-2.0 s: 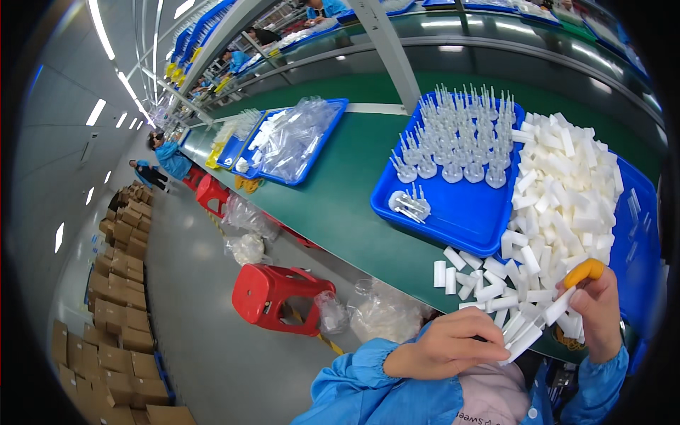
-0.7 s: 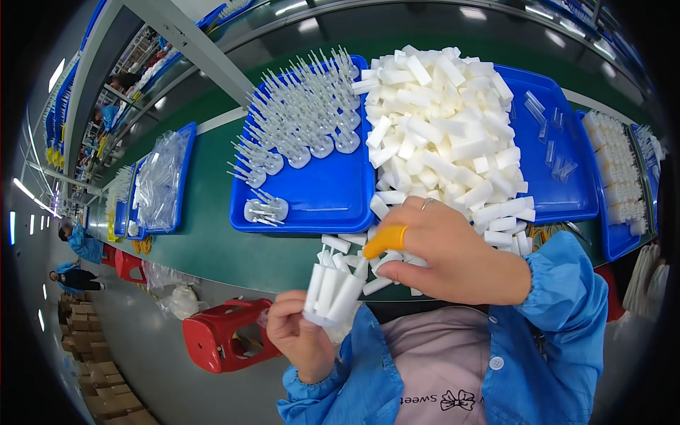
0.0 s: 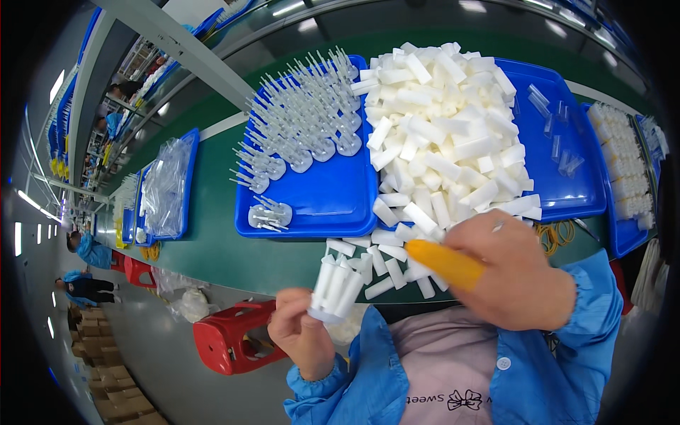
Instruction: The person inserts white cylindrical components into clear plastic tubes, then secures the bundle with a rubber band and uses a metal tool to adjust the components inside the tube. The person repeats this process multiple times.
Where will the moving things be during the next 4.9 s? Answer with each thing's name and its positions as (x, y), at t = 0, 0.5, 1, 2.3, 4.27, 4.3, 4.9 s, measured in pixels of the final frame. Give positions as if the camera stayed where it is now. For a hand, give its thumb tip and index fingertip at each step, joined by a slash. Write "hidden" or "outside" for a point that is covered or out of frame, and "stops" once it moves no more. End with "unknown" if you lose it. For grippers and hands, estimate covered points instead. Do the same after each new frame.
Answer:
white pronged plastic holder with foam pieces: (335, 290) (452, 311) (466, 301) (421, 277) (511, 302) (511, 301) (518, 309)
left hand: (318, 317)/(313, 302) (422, 346)/(447, 339) (438, 338)/(466, 331) (398, 302)/(382, 262) (469, 286)/(495, 274) (469, 286)/(495, 275) (480, 303)/(503, 296)
right hand: (454, 276)/(436, 256) (512, 227)/(492, 226) (510, 225)/(495, 207) (585, 171)/(583, 150) (547, 305)/(554, 297) (548, 305)/(554, 296) (551, 304)/(560, 293)

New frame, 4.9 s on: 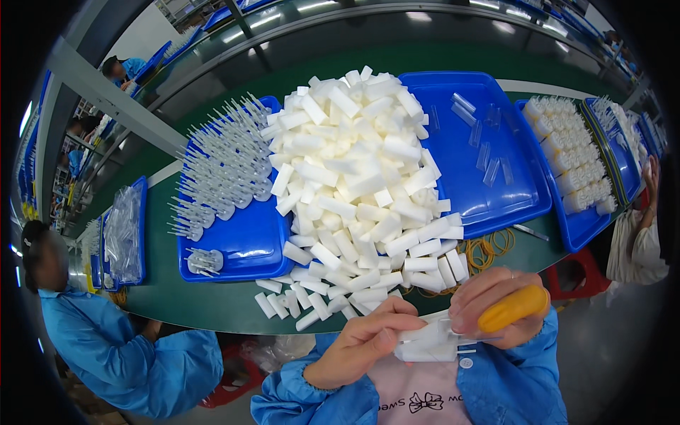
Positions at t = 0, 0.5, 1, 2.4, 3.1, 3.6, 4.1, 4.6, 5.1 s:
white pronged plastic holder with foam pieces: (427, 340) (420, 324) (403, 319) (402, 305) (414, 305) (424, 312) (433, 315) (423, 313) (428, 299)
clear plastic tube: (473, 333) (451, 316) (446, 309) hidden hidden hidden hidden hidden hidden
clear plastic tube: hidden hidden hidden (511, 169) (513, 233) (467, 281) (478, 290) (464, 294) (476, 286)
left hand: (387, 335)/(420, 323) (382, 327)/(411, 312) (408, 348)/(399, 325) (387, 333)/(366, 298) (400, 335)/(378, 299) (409, 348)/(385, 311) (418, 347)/(422, 319) (408, 339)/(398, 306) (408, 330)/(395, 287)
right hand: (464, 333)/(466, 326) (459, 324)/(460, 300) (456, 316)/(460, 285) (495, 244)/(501, 207) (532, 225)/(524, 214) (482, 267)/(475, 265) (485, 280)/(483, 271) (468, 286)/(469, 272) (475, 297)/(493, 265)

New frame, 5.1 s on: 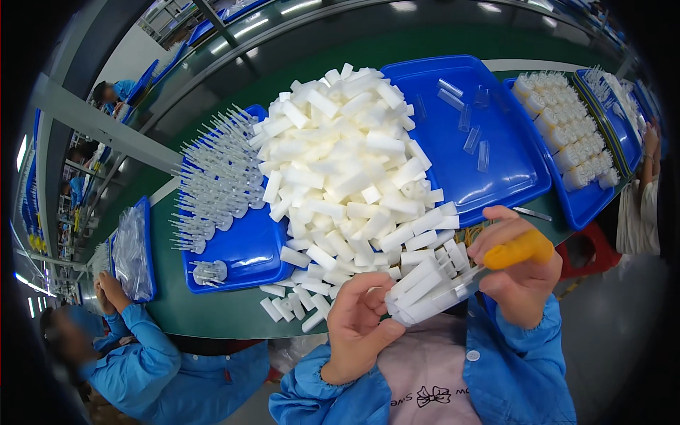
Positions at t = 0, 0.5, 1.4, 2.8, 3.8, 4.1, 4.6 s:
white pronged plastic holder with foam pieces: (423, 293) (425, 300) (370, 298) (415, 300) (430, 297) (436, 303) (429, 303)
clear plastic tube: (465, 279) (435, 310) hidden hidden hidden hidden hidden
clear plastic tube: hidden (484, 156) (484, 156) (484, 248) (477, 261) (469, 263) (471, 273)
left hand: (405, 326)/(389, 284) (413, 337)/(394, 299) (355, 325)/(335, 294) (405, 335)/(380, 304) (421, 337)/(408, 289) (424, 342)/(414, 296) (421, 332)/(396, 290)
right hand: (469, 289)/(486, 254) (441, 320)/(461, 296) (584, 412)/outside (498, 244)/(497, 207) (485, 260)/(488, 234) (486, 262)/(487, 234) (482, 272)/(483, 245)

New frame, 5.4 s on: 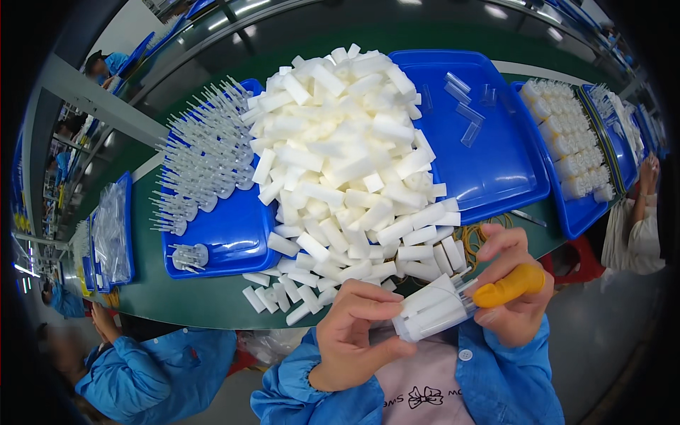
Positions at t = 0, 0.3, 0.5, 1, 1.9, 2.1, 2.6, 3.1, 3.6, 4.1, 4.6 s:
white pronged plastic holder with foam pieces: (430, 309) (430, 306) (413, 285) (415, 283) (422, 291) (421, 294) (429, 294) (429, 288) (425, 290) (418, 291) (401, 278)
clear plastic tube: (471, 134) (471, 134) (471, 134) (477, 155) (493, 233) (474, 250) (477, 265) (488, 264) (473, 287) hidden hidden
left hand: (417, 349)/(395, 312) (419, 343)/(396, 312) (400, 323)/(375, 287) (397, 322)/(374, 282) (413, 331)/(387, 311) (415, 332)/(389, 292) (423, 339)/(410, 297) (413, 321)/(399, 282) (407, 330)/(389, 276) (405, 329)/(382, 286) (385, 320)/(356, 275)
right hand: (464, 321)/(473, 296) (457, 317)/(465, 293) (463, 282)/(459, 257) (479, 154)/(469, 136) (481, 264)/(501, 207) (471, 276)/(483, 220) (479, 288)/(493, 228) (478, 291)/(490, 240) (479, 296)/(489, 277) (458, 304)/(457, 281) (476, 123)/(480, 111)

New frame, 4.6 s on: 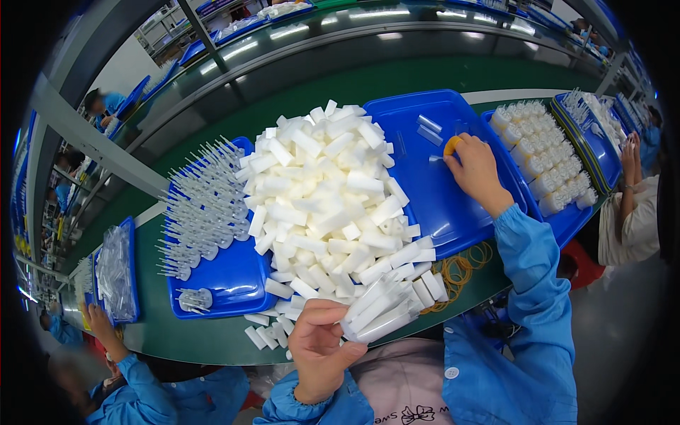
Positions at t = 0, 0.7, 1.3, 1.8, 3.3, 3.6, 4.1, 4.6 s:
white pronged plastic holder with foam pieces: (379, 310) (384, 313) (388, 318) (403, 326) (429, 348) (428, 358) (409, 363) (388, 352)
clear plastic tube: (439, 158) (441, 182) (470, 277) (458, 278) hidden hidden hidden hidden
left hand: (368, 347)/(341, 311) (369, 350)/(342, 317) (380, 354)/(350, 325) (397, 358)/(372, 341) (419, 351)/(442, 325) (414, 358)/(437, 339) (416, 375)/(428, 334) (386, 370)/(403, 342)
right hand: (449, 159)/(452, 147) (448, 186)/(445, 172) (481, 277)/(478, 252) (464, 284)/(467, 239) (447, 350)/(441, 308) (427, 384)/(420, 338) (418, 383)/(399, 361) (479, 263)/(486, 257)

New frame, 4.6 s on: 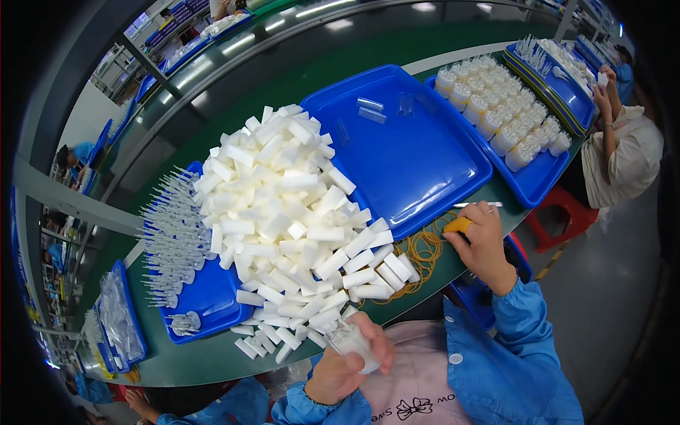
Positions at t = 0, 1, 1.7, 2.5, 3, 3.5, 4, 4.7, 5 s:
white pronged plastic holder with foam pieces: (354, 345) (396, 352) (383, 337) (423, 324) (393, 327) (402, 333) (401, 324) stops
yellow rubber band: (446, 231) (428, 337) (429, 331) (431, 324) (417, 328) (404, 332) (401, 323) (407, 331) (404, 333)
metal tweezers: (476, 204) (476, 204) (476, 204) (476, 204) (476, 204) (476, 204) (476, 204) (501, 233) (497, 261)
left hand: (353, 363)/(371, 333) (416, 372)/(414, 349) (383, 336)/(352, 290) (398, 375)/(375, 298) (376, 336)/(397, 303) (384, 329)/(407, 303) (382, 322)/(405, 296) (388, 318)/(417, 298) (398, 333)/(422, 302)
right hand: (450, 234)/(456, 228) (424, 384)/(408, 380) (392, 354)/(369, 325) (440, 346)/(441, 311) (410, 354)/(398, 338) (414, 362)/(403, 308) (445, 327)/(435, 257) (500, 242)/(499, 229) (483, 270)/(473, 265)

